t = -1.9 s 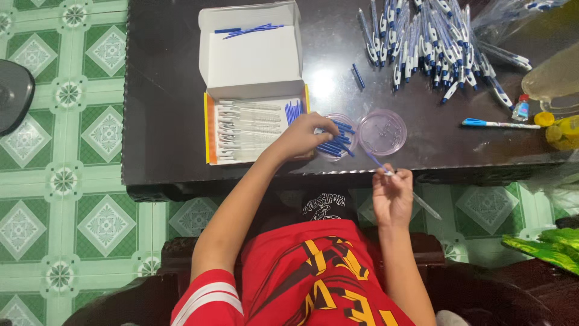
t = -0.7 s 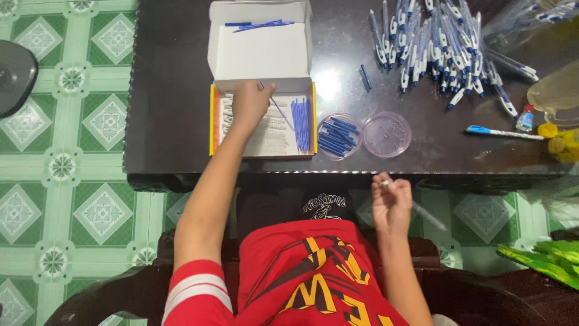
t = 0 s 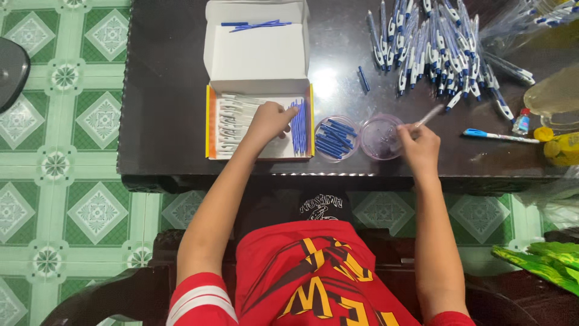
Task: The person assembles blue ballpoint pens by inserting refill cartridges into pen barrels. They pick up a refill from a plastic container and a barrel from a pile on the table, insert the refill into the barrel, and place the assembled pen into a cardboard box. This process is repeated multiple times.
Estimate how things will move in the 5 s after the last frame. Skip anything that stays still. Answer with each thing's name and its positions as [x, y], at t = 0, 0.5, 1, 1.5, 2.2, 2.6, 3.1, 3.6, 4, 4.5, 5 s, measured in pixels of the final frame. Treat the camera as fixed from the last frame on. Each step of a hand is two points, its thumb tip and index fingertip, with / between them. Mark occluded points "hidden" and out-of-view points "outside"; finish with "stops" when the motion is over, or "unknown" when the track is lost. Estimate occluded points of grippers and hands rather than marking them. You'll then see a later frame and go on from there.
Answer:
clear pen barrel with white clip: [420, 124] [334, 121] [249, 121] hidden hidden hidden hidden hidden hidden hidden hidden
clear pen barrel with white clip: hidden hidden hidden hidden [396, 51] [408, 55] [292, 198] [288, 200] [281, 201] [261, 194] [266, 190]
dark blue pen plunger tube: hidden hidden hidden hidden hidden hidden [339, 206] [328, 194] [321, 186] [359, 142] [341, 143]
left hand: [298, 110]/[290, 123] [300, 153]/[302, 140] [237, 151]/[225, 141] [222, 149]/[229, 145] [228, 178]/[228, 161] [217, 191]/[219, 182] [315, 204]/[308, 187] [308, 202]/[302, 190] [304, 198]/[304, 207] [278, 177]/[288, 201] [288, 177]/[294, 191]
right hand: [398, 126]/[402, 132] [315, 119]/[306, 125] [240, 125]/[268, 104] [354, 89]/[356, 86] [379, 70]/[387, 62] [405, 63]/[408, 73] [346, 198]/[348, 220] [337, 187]/[342, 206] [329, 186]/[328, 188] [370, 144]/[372, 141] [347, 150]/[350, 145]

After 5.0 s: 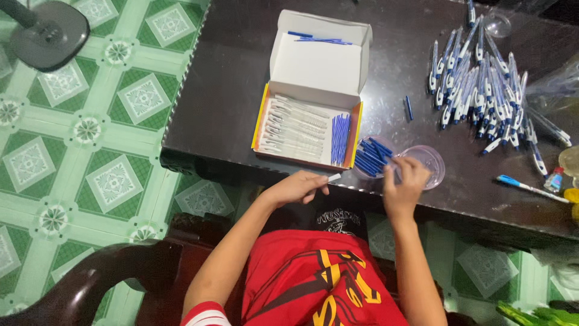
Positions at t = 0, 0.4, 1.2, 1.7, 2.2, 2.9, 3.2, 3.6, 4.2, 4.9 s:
clear pen barrel with white clip: [303, 187] [311, 189] [299, 188] [282, 198] [329, 196] [389, 165] [308, 102] [278, 125] hidden hidden
thin blue ink refill: hidden hidden [352, 173] [345, 131] hidden hidden hidden hidden hidden hidden
clear pen barrel with white clip: hidden hidden hidden hidden hidden hidden hidden hidden [462, 107] [439, 167]
left hand: [328, 178]/[328, 194] [332, 194]/[333, 188] [332, 185]/[336, 177] [307, 187]/[314, 182] [357, 189]/[362, 189] [405, 166]/[412, 162] [327, 99]/[337, 73] [286, 127]/[280, 122] [274, 139]/[283, 135] [373, 183]/[374, 177]
right hand: [387, 166]/[391, 162] [343, 191]/[339, 185] [371, 164]/[370, 160] [351, 117]/[351, 102] [416, 167]/[421, 158] [387, 230]/[384, 226] [378, 227]/[373, 224] [375, 217]/[371, 215] [436, 123]/[449, 125] [453, 176]/[455, 182]

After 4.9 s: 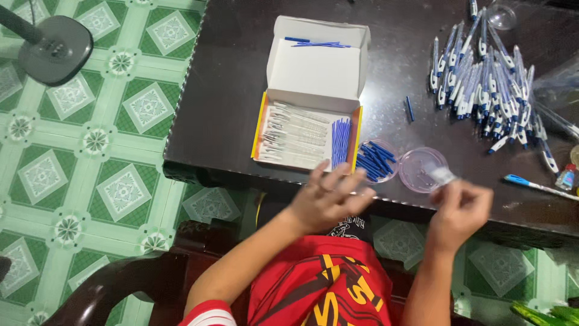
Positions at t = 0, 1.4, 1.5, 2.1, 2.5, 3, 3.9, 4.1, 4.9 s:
clear pen barrel with white clip: [441, 176] [343, 230] [344, 234] [332, 261] [328, 259] [323, 242] [326, 266] [325, 256] [312, 250]
dark blue pen plunger tube: hidden [389, 229] [390, 233] [376, 250] [363, 240] [360, 228] [366, 239] [368, 236] [355, 244]
left hand: [370, 197]/[370, 192] [367, 238]/[387, 234] [368, 241]/[384, 242] [353, 252]/[371, 264] [348, 245]/[363, 248] [346, 235]/[362, 226] [351, 247]/[368, 249] [351, 247]/[362, 242] [339, 241]/[350, 250]
right hand: [455, 184]/[457, 191] [402, 231]/[398, 233] [402, 234]/[399, 238] [390, 250]/[381, 245] [377, 238]/[371, 240] [367, 217]/[380, 232] [376, 236]/[370, 236] [374, 237]/[360, 221] [365, 241]/[369, 243]

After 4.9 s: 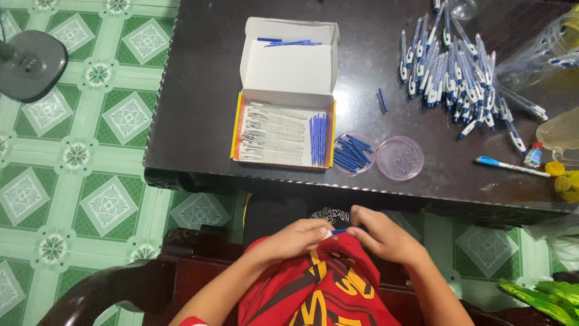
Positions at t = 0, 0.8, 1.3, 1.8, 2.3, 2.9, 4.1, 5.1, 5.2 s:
clear pen barrel with white clip: [300, 241] [291, 224] [298, 199] [281, 201] [257, 211] [274, 143] [315, 109] [267, 121] [267, 128]
dark blue pen plunger tube: [341, 232] [362, 158] hidden hidden hidden hidden hidden hidden hidden
thin blue ink refill: hidden hidden hidden [337, 195] [321, 131] hidden hidden hidden hidden
left hand: [325, 230]/[337, 238] [311, 212]/[317, 209] [321, 206]/[322, 201] [306, 203]/[318, 194] [280, 193]/[288, 186] [296, 138]/[305, 135] [338, 115]/[342, 108] [256, 129]/[263, 115] [243, 140]/[258, 125]
right hand: [350, 228]/[355, 229] [356, 160]/[361, 156] [325, 196]/[317, 193] [351, 189]/[355, 180] [321, 121]/[324, 106] [326, 116]/[331, 104] [415, 163]/[422, 163] [427, 164]/[427, 164] [427, 165]/[427, 165]

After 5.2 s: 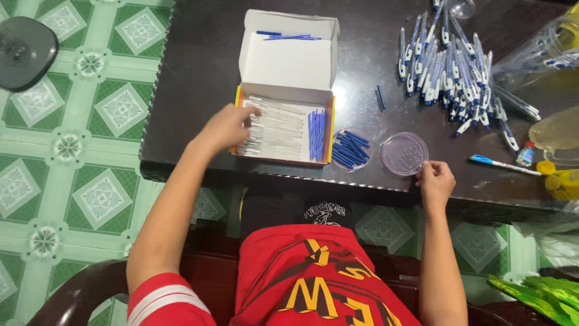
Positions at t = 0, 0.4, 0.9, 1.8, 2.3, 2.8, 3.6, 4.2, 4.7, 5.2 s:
clear pen barrel with white clip: hidden hidden hidden hidden hidden [428, 79] [454, 143] [407, 172] [338, 212] [317, 234]
dark blue pen plunger tube: hidden hidden hidden hidden hidden hidden [465, 181] [425, 201] [394, 210] [359, 220]
dark blue plastic tube: [381, 97] [381, 97] [381, 97] hidden hidden hidden hidden [400, 99] [412, 96] [412, 96]
left hand: [243, 133]/[258, 118] [246, 144]/[257, 140] [257, 143]/[263, 133] [270, 195]/[270, 185] [284, 202]/[288, 197] [298, 197]/[298, 195] [353, 144]/[354, 143] [388, 140]/[388, 119] [359, 216]/[361, 201] [337, 219]/[334, 230]
right hand: [424, 162]/[425, 162] [408, 162]/[412, 163] [384, 108]/[393, 98] [405, 114]/[410, 113] [408, 94]/[416, 90] [410, 91]/[418, 92] [471, 181]/[458, 180] [432, 202]/[417, 205] [378, 201]/[374, 216] [351, 214]/[357, 227]

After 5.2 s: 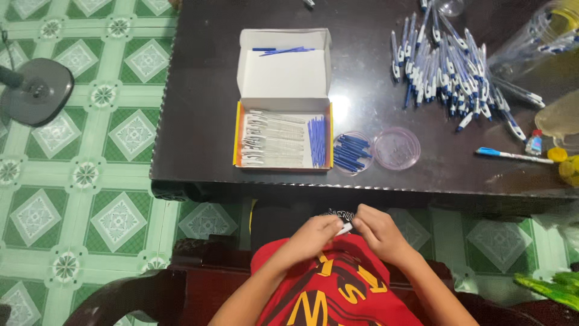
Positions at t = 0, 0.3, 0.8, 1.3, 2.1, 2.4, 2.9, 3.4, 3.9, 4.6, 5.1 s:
clear pen barrel with white clip: [321, 241] [304, 248] [293, 237] [285, 231] [297, 225] [280, 226] [250, 235] [260, 255] [267, 245] [286, 228] [284, 134]
dark blue pen plunger tube: [362, 224] [339, 232] [356, 209] [356, 163] hidden hidden hidden hidden hidden hidden hidden
thin blue ink refill: hidden hidden hidden hidden hidden [326, 218] [373, 173] [311, 135] [319, 138] [319, 138] hidden
left hand: [340, 225]/[338, 236] [327, 231]/[326, 252] [318, 221]/[318, 236] [303, 211]/[308, 219] [321, 238]/[313, 232] [311, 219]/[310, 221] [282, 214]/[287, 212] [289, 236]/[292, 241] [298, 227]/[301, 230] [321, 224]/[316, 220] [310, 127]/[309, 120]
right hand: [353, 218]/[361, 231] [345, 230]/[344, 234] [374, 207]/[372, 205] [357, 167]/[360, 160] [317, 222]/[314, 216] [334, 216]/[332, 207] [380, 165]/[378, 160] [319, 124]/[307, 124] [326, 159]/[327, 157] [335, 212]/[334, 218] [390, 150]/[391, 146]

